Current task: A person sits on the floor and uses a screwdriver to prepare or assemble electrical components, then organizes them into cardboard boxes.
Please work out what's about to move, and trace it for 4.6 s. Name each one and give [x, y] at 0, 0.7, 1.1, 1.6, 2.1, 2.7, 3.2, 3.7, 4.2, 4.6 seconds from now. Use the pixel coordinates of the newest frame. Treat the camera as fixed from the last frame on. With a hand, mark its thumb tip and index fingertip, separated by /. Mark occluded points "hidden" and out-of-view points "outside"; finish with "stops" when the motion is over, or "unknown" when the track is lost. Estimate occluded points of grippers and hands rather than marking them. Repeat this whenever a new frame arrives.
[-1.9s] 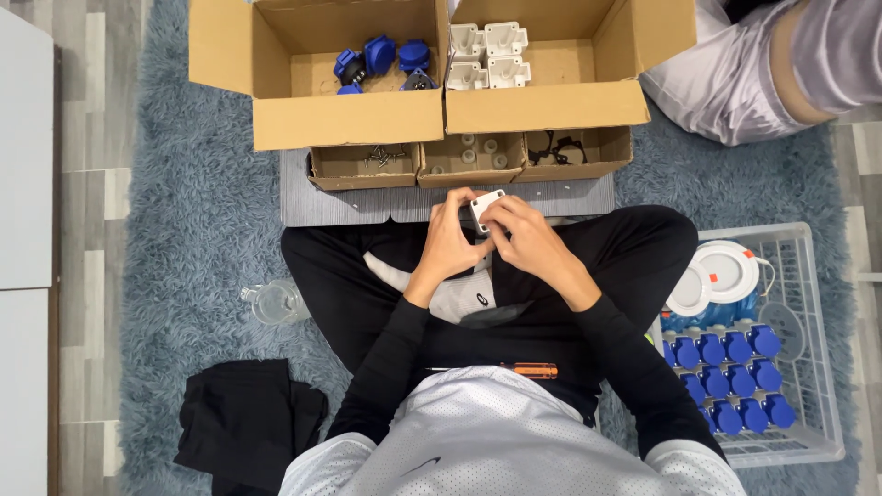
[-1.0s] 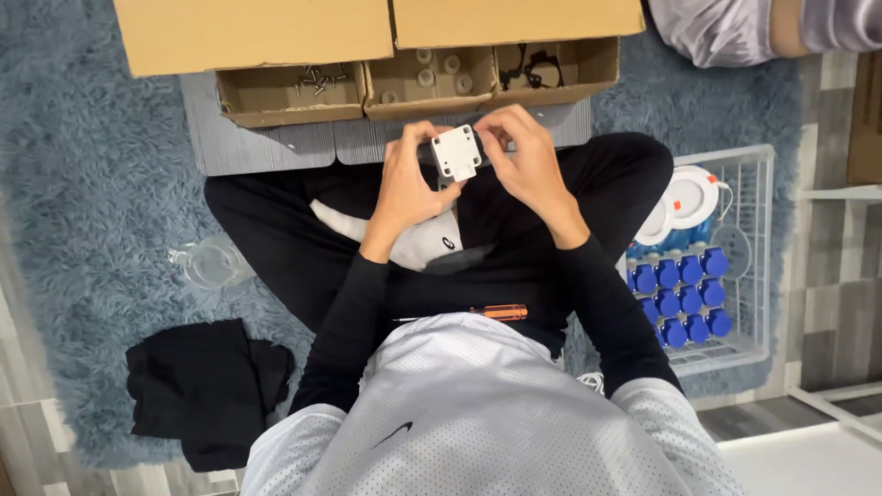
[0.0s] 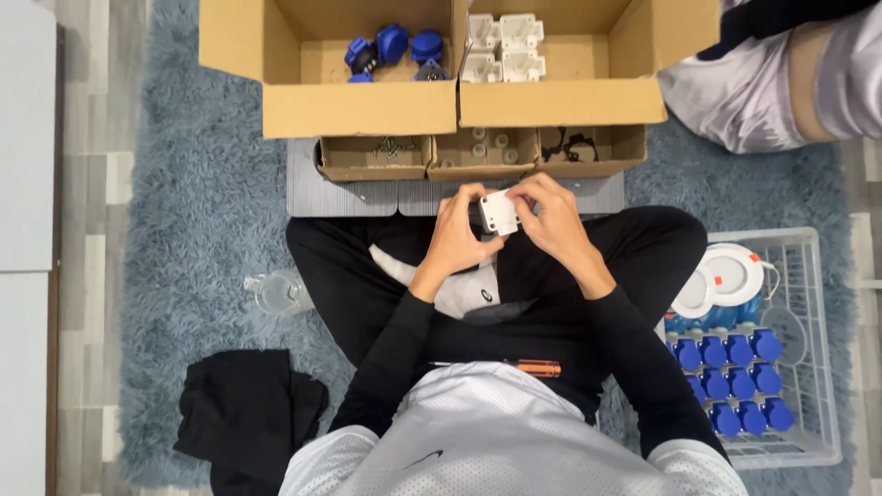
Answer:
white plastic socket housing: [499, 212] [499, 213] [493, 230] [477, 233] [485, 235] [490, 244] [499, 240] [490, 239] outside [578, 19]
left hand: [502, 240]/[486, 195] [503, 241]/[486, 196] [505, 249]/[500, 200] [488, 264]/[472, 221] [465, 236]/[468, 206] [469, 246]/[471, 207] [500, 269]/[489, 211] [493, 251]/[481, 220] [479, 264]/[476, 248] [478, 254]/[474, 244]
right hand: [518, 198]/[510, 198] [521, 202]/[514, 202] [522, 199]/[515, 198] [519, 206]/[511, 198] [492, 258]/[492, 215] [496, 267]/[492, 221] [503, 250]/[501, 211] [502, 255]/[494, 216] [596, 2]/outside [570, 12]/outside

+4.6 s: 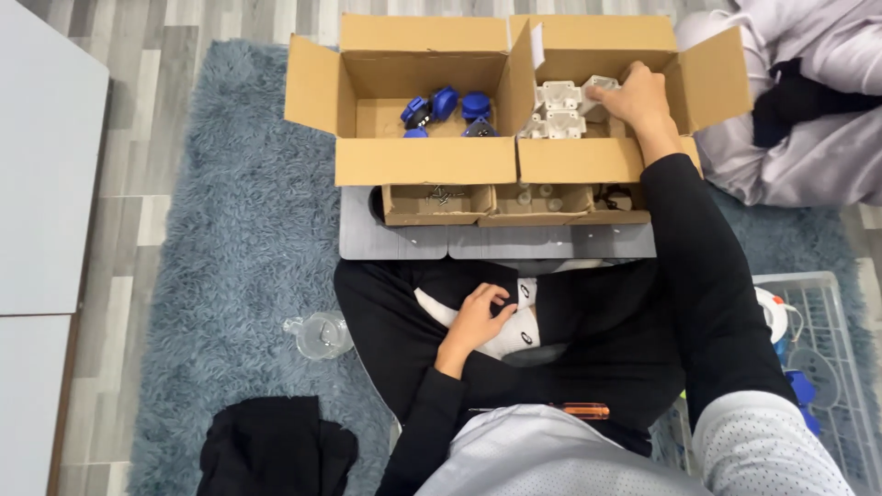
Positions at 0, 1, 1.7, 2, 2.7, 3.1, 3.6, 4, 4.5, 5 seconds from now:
white plastic socket housing: [598, 96] hidden hidden [560, 94] stops
white socket with blue cap: hidden [747, 477] [747, 477] [776, 483] [799, 405] [554, 248] [474, 233] [480, 240] [478, 247] [479, 248]
left hand: [512, 308]/[507, 298] [562, 268]/[547, 248] [551, 262]/[547, 253] [558, 272]/[555, 261] [554, 275]/[553, 272] [524, 297]/[514, 244] [464, 247]/[472, 228] [471, 249]/[474, 235] [483, 240]/[470, 231] [478, 246]/[463, 241]
right hand: [592, 91]/[628, 81] [798, 460]/[821, 455] [686, 461]/[698, 447] [738, 459]/[740, 463] [804, 426]/[824, 420] [562, 277]/[572, 258] [482, 253]/[485, 233] [477, 264]/[489, 233] stops

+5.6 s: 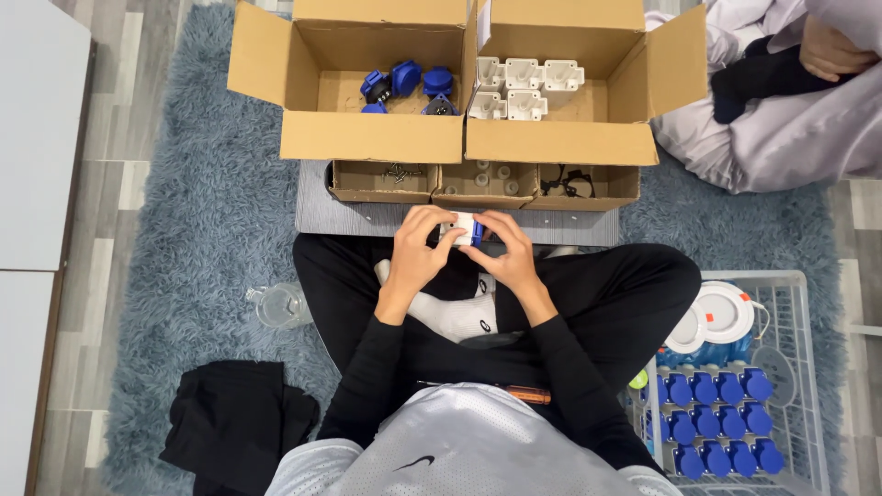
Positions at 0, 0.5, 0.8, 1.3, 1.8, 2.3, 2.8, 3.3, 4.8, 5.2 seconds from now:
orange-handled screwdriver: [510, 391] [510, 391] [510, 391] [510, 391] [509, 390] [504, 377] [546, 291] [574, 272] [565, 259] [565, 261]
left hand: [463, 228]/[456, 222] [458, 231]/[469, 224] [476, 218]/[476, 216] [508, 279]/[502, 270] [490, 392]/[485, 380] [489, 377]/[486, 373] [467, 255]/[474, 248] [474, 235]/[474, 210] [468, 240]/[470, 215] [467, 239]/[469, 216]
right hand: [463, 244]/[474, 216] [463, 244]/[474, 215] [462, 243]/[476, 216] [467, 246]/[476, 216] [484, 250]/[502, 219] [523, 347]/[516, 331] [567, 290]/[562, 279] [596, 267]/[594, 258] [578, 254]/[581, 243] [583, 246]/[578, 239]

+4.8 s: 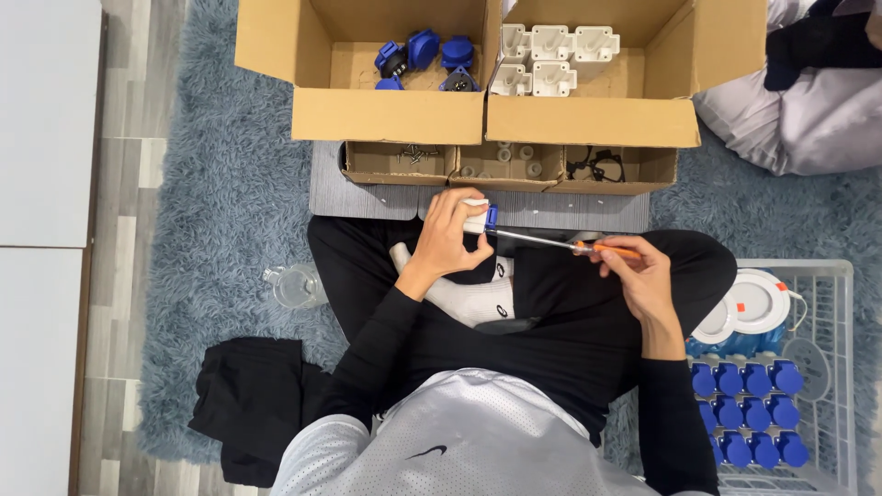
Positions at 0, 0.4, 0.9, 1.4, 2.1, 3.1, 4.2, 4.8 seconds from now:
left hand: [483, 235]/[485, 210] [481, 234]/[484, 211] [484, 236]/[486, 213] [487, 236]/[486, 213] [486, 234]/[486, 213] [491, 224]/[495, 216] [498, 226]/[502, 221] [431, 182]/[432, 174]
right hand: [602, 252]/[606, 239] [608, 243]/[603, 235] [611, 247]/[604, 244] [608, 264]/[609, 249] [607, 262]/[607, 250] [615, 256]/[612, 246] stops

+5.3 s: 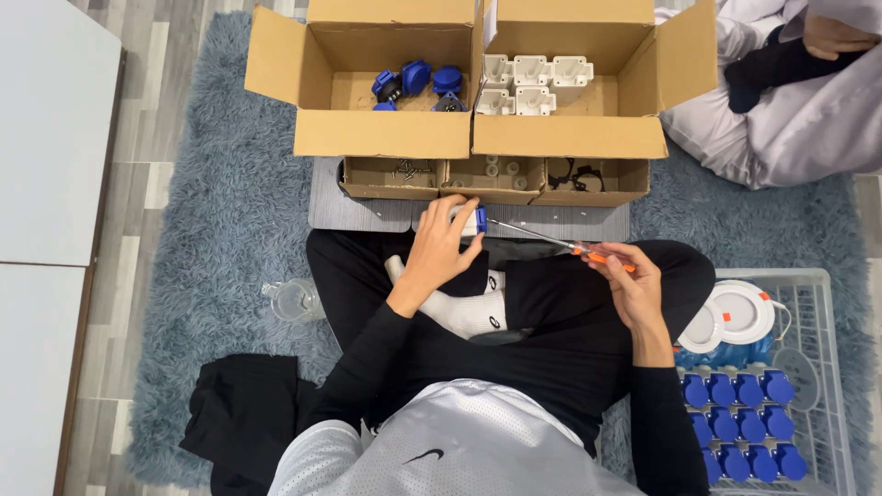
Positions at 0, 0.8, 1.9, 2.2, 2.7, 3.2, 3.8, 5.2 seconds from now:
left hand: [481, 233]/[478, 198] [485, 246]/[482, 232] [480, 234]/[481, 228] [481, 235]/[481, 228] [477, 236]/[480, 228] [475, 236]/[479, 228] [476, 238]/[486, 217] [456, 211]/[458, 210]
right hand: [611, 256]/[605, 242] [609, 253]/[600, 245] [605, 246]/[590, 247] [598, 256]/[591, 246] [593, 249]/[587, 244] [589, 246]/[585, 236] [592, 244]/[585, 244] [606, 255]/[606, 243]

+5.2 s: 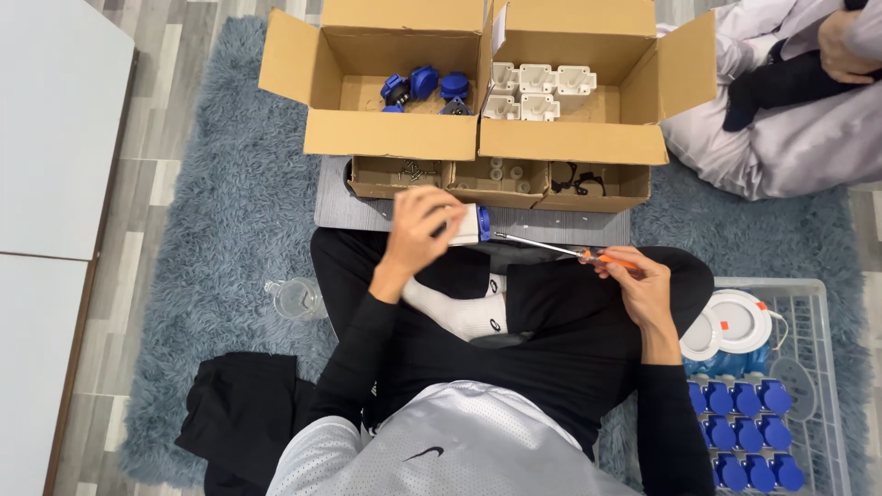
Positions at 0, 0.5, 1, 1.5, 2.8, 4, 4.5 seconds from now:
orange-handled screwdriver: [591, 258] [589, 258] [588, 248] [586, 250] [575, 248] [573, 248] [581, 251]
left hand: [460, 214]/[463, 213] [428, 189]/[424, 189] [476, 237]/[475, 200] [475, 242]/[483, 215] [483, 235]/[487, 223] [475, 236]/[485, 225] [477, 238]/[484, 228]
right hand: [606, 262]/[606, 250] [608, 263]/[604, 250] [613, 257]/[606, 241] [615, 256]/[604, 243] [608, 248]/[595, 241] [598, 238]/[584, 238] [595, 255]/[596, 241]

